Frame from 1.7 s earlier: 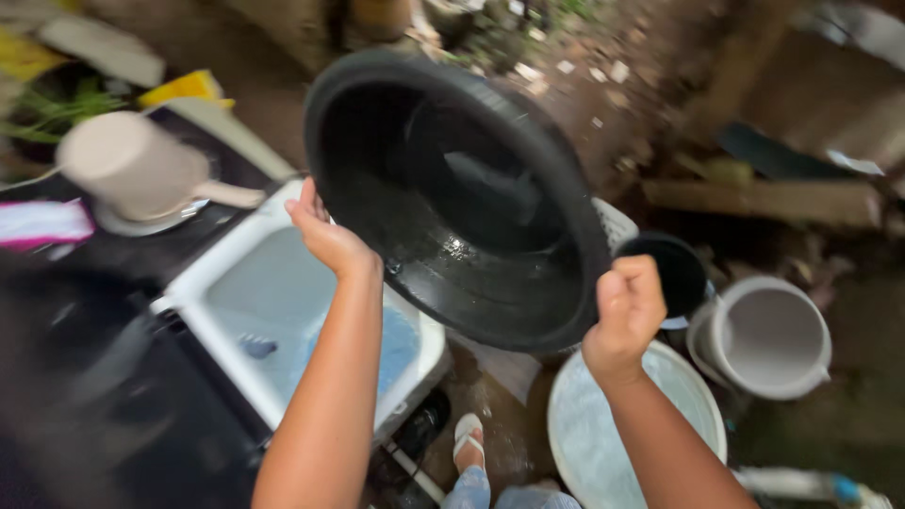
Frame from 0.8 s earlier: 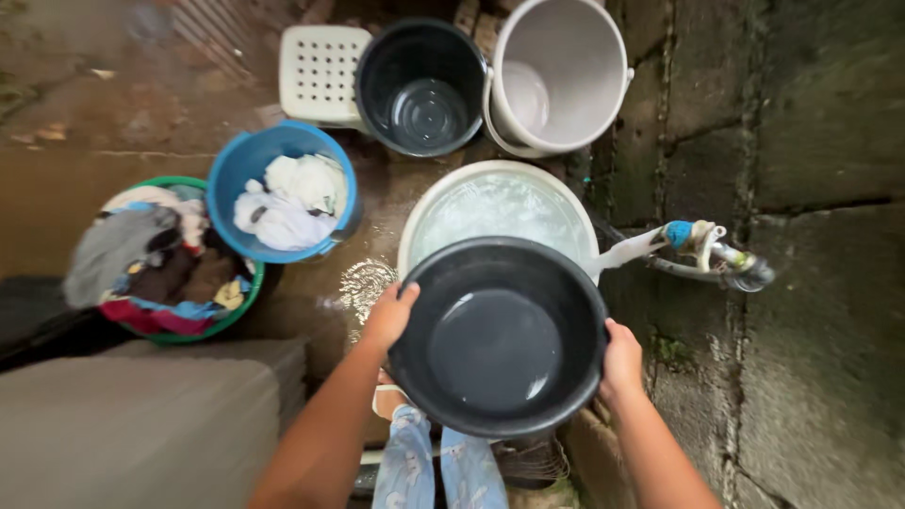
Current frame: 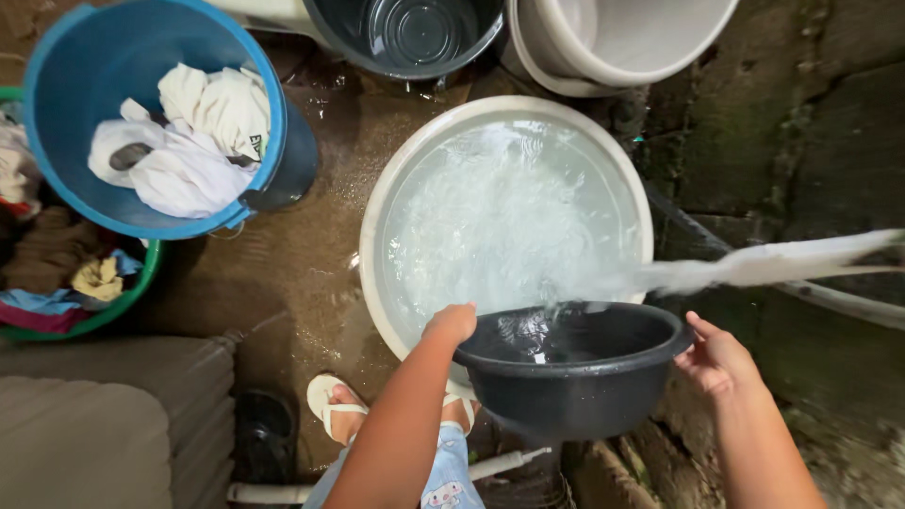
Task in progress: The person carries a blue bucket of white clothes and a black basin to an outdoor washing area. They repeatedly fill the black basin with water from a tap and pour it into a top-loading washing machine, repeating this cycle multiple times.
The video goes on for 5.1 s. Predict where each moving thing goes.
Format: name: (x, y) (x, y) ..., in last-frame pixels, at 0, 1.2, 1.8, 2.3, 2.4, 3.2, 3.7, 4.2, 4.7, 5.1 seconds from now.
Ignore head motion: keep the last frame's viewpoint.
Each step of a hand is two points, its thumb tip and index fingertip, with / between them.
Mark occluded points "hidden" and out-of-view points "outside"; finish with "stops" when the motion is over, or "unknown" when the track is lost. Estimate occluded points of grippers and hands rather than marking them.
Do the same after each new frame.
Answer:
black plastic basin: (571, 365) (547, 260) (561, 253) (536, 295) (530, 309) (535, 466) outside hidden hidden hidden
left hand: (470, 302)/(460, 314) (496, 215)/(484, 195) (501, 207)/(489, 196) (445, 249)/(447, 259) (430, 264)/(433, 273) (151, 387)/(246, 379) unknown
right hand: (691, 313)/(686, 321) (620, 311)/(616, 306) (618, 315)/(615, 308) (624, 346)/(618, 339) (623, 359)/(617, 348) outside outside unknown

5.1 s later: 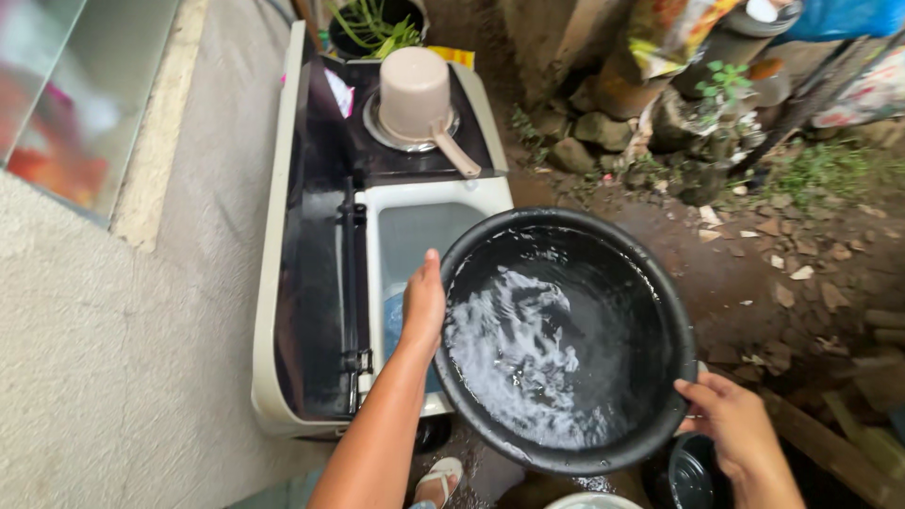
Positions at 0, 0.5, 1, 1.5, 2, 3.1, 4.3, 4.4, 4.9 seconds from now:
black plastic basin: (563, 341) (569, 323) (578, 319) (580, 318) (582, 316) (581, 317) (578, 312) (577, 311) (560, 311)
left hand: (430, 254)/(443, 269) (444, 246)/(448, 257) (457, 245)/(455, 261) (461, 254)/(451, 262) (488, 272)/(466, 249) (591, 312)/(593, 313) (450, 288)/(445, 269) (455, 297)/(443, 272) (437, 294)/(423, 285)
right hand: (682, 384)/(675, 382) (692, 370)/(684, 367) (698, 370)/(694, 366) (699, 365)/(697, 357) (698, 361)/(695, 353) (701, 373)/(697, 367) (692, 367)/(689, 359) (691, 364)/(688, 358) (676, 355)/(676, 347)

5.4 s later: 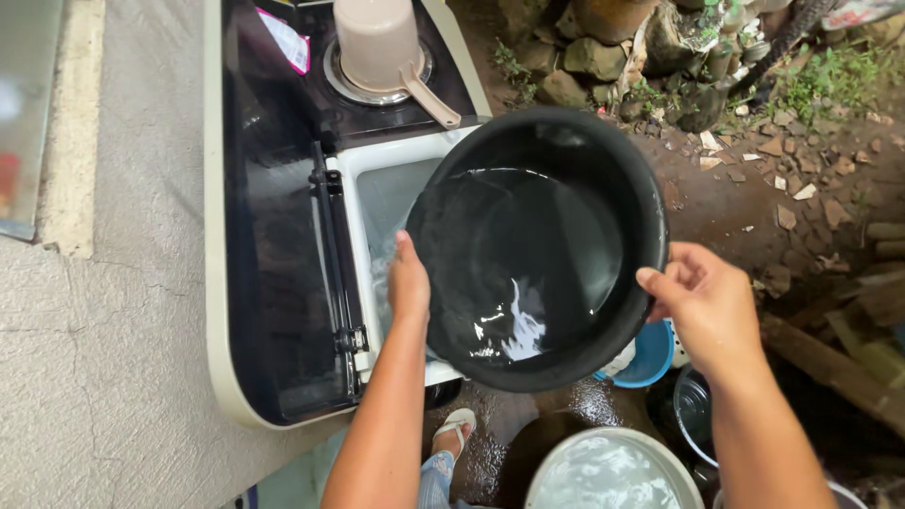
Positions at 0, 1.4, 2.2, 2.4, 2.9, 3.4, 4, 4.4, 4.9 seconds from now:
black plastic basin: (534, 249) (492, 209) (771, 471) outside outside outside outside outside outside
left hand: (400, 233)/(410, 243) (394, 225)/(405, 225) (666, 346)/(646, 329) (667, 408)/(645, 389) (653, 464)/(648, 450) (636, 471)/(630, 459) (620, 467)/(615, 459) (638, 477)/(642, 463) (640, 480)/(655, 470)
right hand: (642, 272)/(645, 257) (600, 356)/(615, 329) outside outside outside outside outside outside outside

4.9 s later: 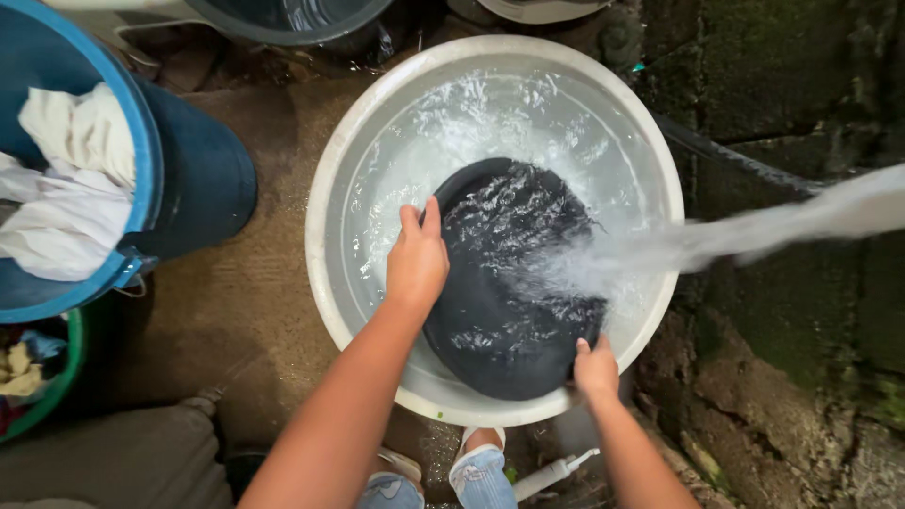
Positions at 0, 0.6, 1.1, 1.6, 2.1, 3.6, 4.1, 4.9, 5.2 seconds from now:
black plastic basin: (512, 279) (532, 258) (541, 253) (509, 282) (493, 394) hidden hidden hidden hidden
left hand: (435, 239)/(429, 198) (445, 215)/(452, 182) (444, 224)/(438, 196) (387, 234)/(385, 247) (267, 341)/(282, 354) unknown
right hand: (582, 340)/(599, 333) (587, 343)/(588, 335) (603, 328)/(614, 316) (609, 340)/(612, 328) (658, 458)/(648, 435) unknown

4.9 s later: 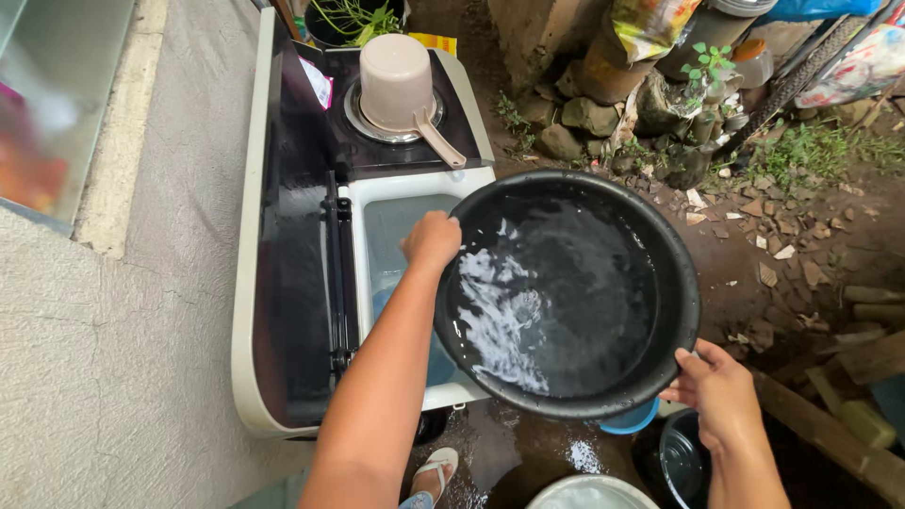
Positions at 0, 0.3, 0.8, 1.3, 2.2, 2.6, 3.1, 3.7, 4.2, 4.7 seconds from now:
black plastic basin: (564, 294) (566, 283) (573, 277) (564, 273) (542, 263) (517, 263) (492, 256) (470, 263) (660, 333) outside
left hand: (451, 218)/(447, 223) (462, 202)/(454, 207) (462, 203)/(458, 212) (446, 216)/(444, 224) (430, 235)/(427, 242) (429, 250)/(429, 251) (427, 255)/(428, 255) (430, 255)/(440, 251) (537, 274)/(534, 245) (656, 411)/(646, 378)
right hand: (681, 350)/(673, 343) (678, 344)/(671, 339) (688, 333)/(680, 324) (676, 328)/(674, 315) (630, 311)/(636, 293) (586, 307)/(605, 281) (533, 317)/(553, 279) (527, 402)/(530, 377) outside outside

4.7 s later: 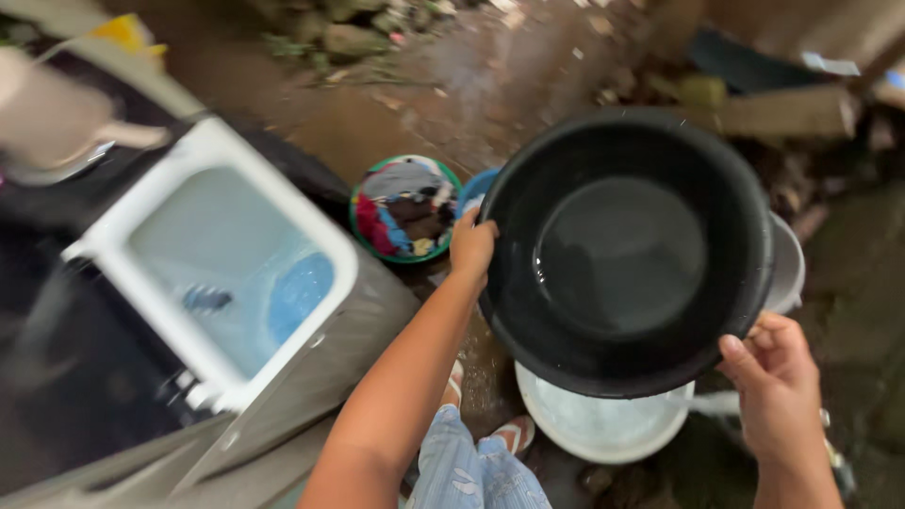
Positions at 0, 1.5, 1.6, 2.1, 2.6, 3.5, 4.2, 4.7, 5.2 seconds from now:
black plastic basin: (624, 253) (595, 373) (597, 367) (605, 364) (632, 362) (649, 354) (652, 351) (645, 351) (627, 355)
left hand: (492, 229)/(478, 208) (580, 315)/(572, 307) (582, 313)/(576, 302) (607, 319)/(609, 299) (633, 323)/(648, 307) (628, 308)/(646, 296) (620, 312)/(632, 292) (610, 315)/(618, 295) (600, 299)/(589, 310)
right hand: (728, 340)/(738, 316) (631, 428)/(628, 431) (632, 423)/(630, 425) (620, 425)/(622, 426) (618, 422)/(624, 423) (633, 416)/(639, 416) (656, 413)/(663, 415) (654, 416)/(661, 413) (652, 419)/(654, 416)

